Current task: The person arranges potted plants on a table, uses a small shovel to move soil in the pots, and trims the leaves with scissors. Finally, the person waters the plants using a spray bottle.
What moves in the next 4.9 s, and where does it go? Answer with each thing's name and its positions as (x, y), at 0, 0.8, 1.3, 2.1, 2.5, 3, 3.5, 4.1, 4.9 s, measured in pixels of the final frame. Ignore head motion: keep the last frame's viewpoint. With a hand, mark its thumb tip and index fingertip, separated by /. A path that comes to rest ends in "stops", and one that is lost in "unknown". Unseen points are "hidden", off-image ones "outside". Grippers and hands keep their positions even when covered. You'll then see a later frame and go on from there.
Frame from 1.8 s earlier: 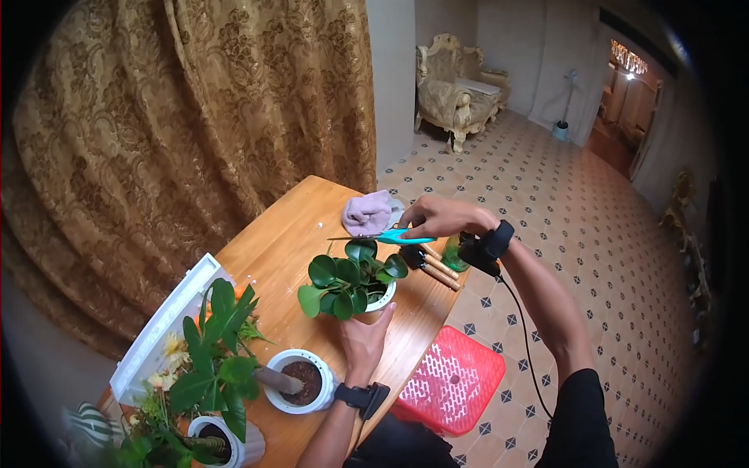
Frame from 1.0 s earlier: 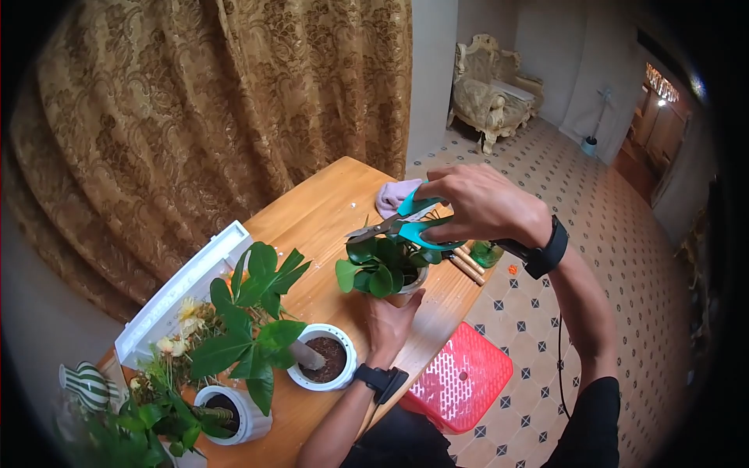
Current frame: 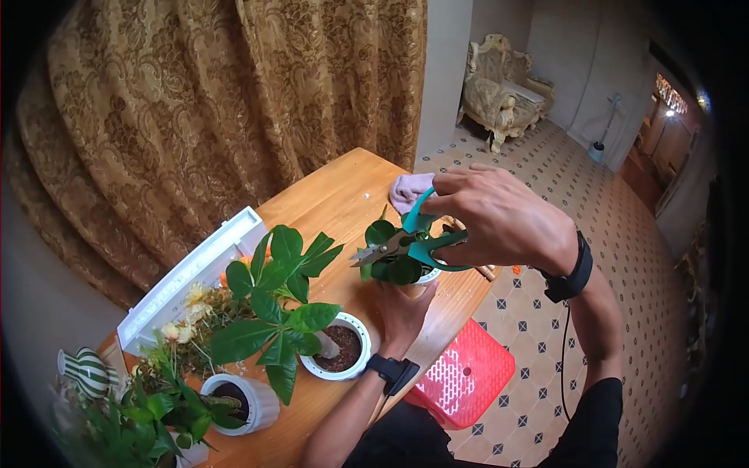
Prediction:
teal-handled scissors: (407, 243) (412, 341) (384, 309) (380, 313) (408, 346) (448, 305) (457, 260) (432, 242) (423, 249)
left hand: (435, 282)/(398, 262) (436, 281)/(396, 263) (435, 316)/(405, 294) (430, 308)/(396, 285) (434, 287)/(398, 266) (435, 292)/(407, 272) (434, 288)/(392, 263) stops
right hand: (444, 252)/(432, 215) (425, 356)/(432, 365) (389, 310)/(392, 344) (370, 318)/(383, 341) (416, 378)/(422, 371) (467, 343)/(494, 313) (480, 293)/(498, 274) (454, 264)/(467, 242) (452, 266)/(456, 242)

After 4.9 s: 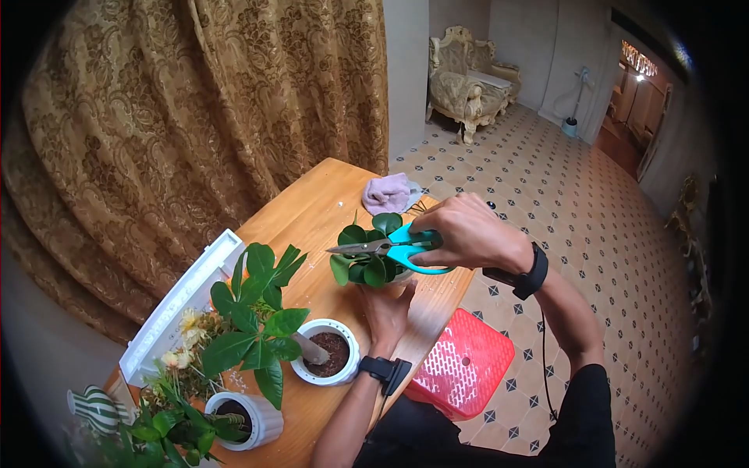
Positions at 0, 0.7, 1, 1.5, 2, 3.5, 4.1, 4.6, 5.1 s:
teal-handled scissors: (392, 247) (442, 230) (440, 234) (406, 213) (413, 210) (461, 253) (450, 262) (436, 257) (425, 294)
right hand: (422, 259)/(424, 236) (466, 250)/(476, 232) (461, 249)/(472, 234) (425, 229)/(433, 208) (432, 225)/(437, 204) (485, 272)/(490, 249) (477, 280)/(479, 254) (467, 276)/(468, 249) (455, 313)/(458, 285)

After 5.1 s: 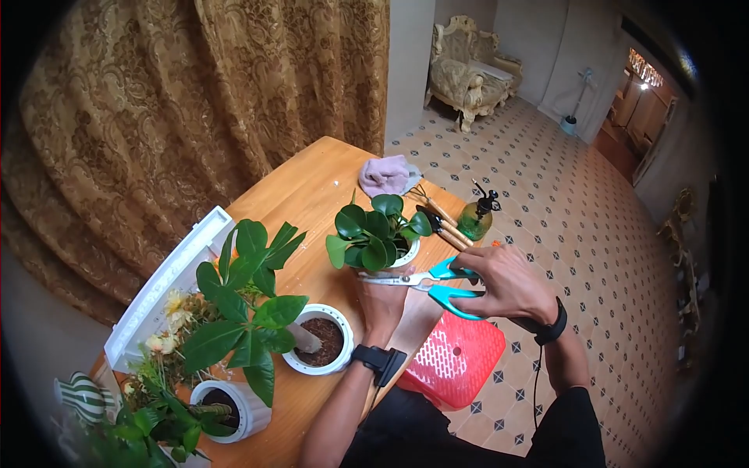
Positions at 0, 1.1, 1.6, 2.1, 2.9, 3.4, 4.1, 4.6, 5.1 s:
teal-handled scissors: (426, 282) (388, 238) (406, 214) (443, 220) (436, 210) (436, 208) (477, 284) (431, 334) (414, 327)
right hand: (457, 304)/(461, 273) (425, 254)/(428, 220) (437, 228)/(442, 202) (469, 238)/(482, 220) (460, 223)/(467, 205) (459, 221)/(467, 205) (485, 318)/(471, 301) (465, 379)/(426, 352) (449, 372)/(406, 345)

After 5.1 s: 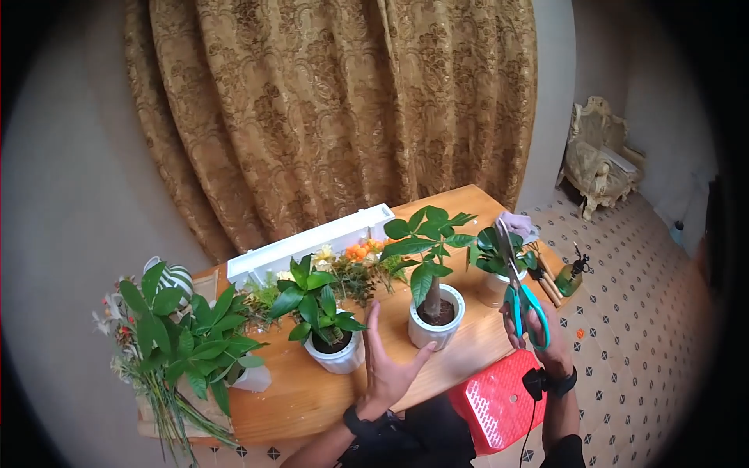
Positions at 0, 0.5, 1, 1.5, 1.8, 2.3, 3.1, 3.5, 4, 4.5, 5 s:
teal-handled scissors: (517, 288) (506, 261) (494, 260) (491, 259) (498, 257) (499, 258) (506, 268) (507, 266) (535, 268) stops
left hand: (430, 346)/(379, 306) (445, 334)/(401, 275) (448, 331)/(418, 280) (443, 332)/(417, 281) (445, 334)/(421, 282) (458, 322)/(426, 277) (459, 326)/(426, 281) (461, 325)/(423, 280) (451, 331)/(437, 272) (466, 327)/(447, 292) (462, 325)/(446, 296)
right hand: (532, 313)/(505, 312) (505, 282)/(502, 288) (493, 279)/(495, 288) (493, 273)/(494, 286) (497, 272)/(498, 284) (499, 274)/(499, 285) (497, 296)/(512, 280) (513, 293)/(527, 276) (524, 294)/(540, 282) stops

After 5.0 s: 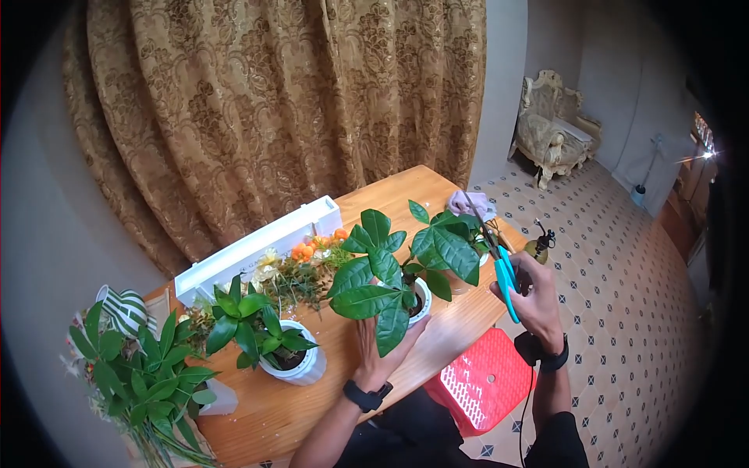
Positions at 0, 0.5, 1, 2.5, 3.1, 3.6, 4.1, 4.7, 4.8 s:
teal-handled scissors: (497, 257) (492, 257) (486, 254) (491, 260) (488, 266) (480, 268) (477, 270) (480, 272) (484, 271)
money tree in white pot: (399, 287) (400, 282) (401, 282) (380, 292) (363, 300) (346, 305) (346, 304) (355, 301) (361, 297)
left hand: (424, 323)/(402, 294) (426, 315)/(411, 293) (430, 316)/(409, 290) (411, 324)/(401, 310) (394, 334)/(381, 319) (380, 334)/(363, 316) (379, 332)/(361, 314) (389, 332)/(368, 311) (393, 331)/(373, 309)
right hand: (490, 287)/(506, 273) (488, 284)/(503, 267) (481, 273)/(483, 269) (487, 285)/(485, 279) (483, 288)/(481, 284) (476, 292)/(473, 288) (474, 296)/(471, 290) (477, 298)/(476, 291) (481, 298)/(479, 291)

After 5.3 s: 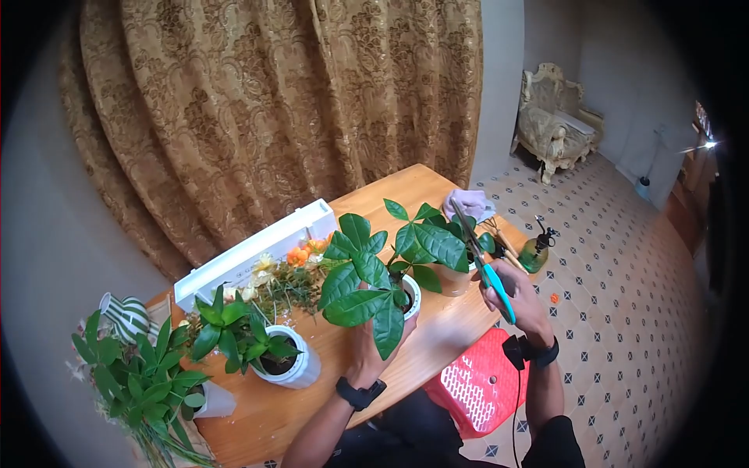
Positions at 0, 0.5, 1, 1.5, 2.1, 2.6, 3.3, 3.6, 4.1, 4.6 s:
teal-handled scissors: (483, 264) (474, 251) (499, 261) (487, 294) (452, 327) (473, 315) (486, 289) (488, 286) (469, 283) (458, 283)
right hand: (480, 294)/(478, 280) (471, 278)/(471, 269) (485, 291)/(491, 273) (487, 322)/(502, 302) (458, 349)/(471, 326) (473, 339)/(485, 319) (487, 308)/(497, 285) (489, 305)/(498, 285) (464, 290)/(469, 280) (453, 291)/(452, 284)

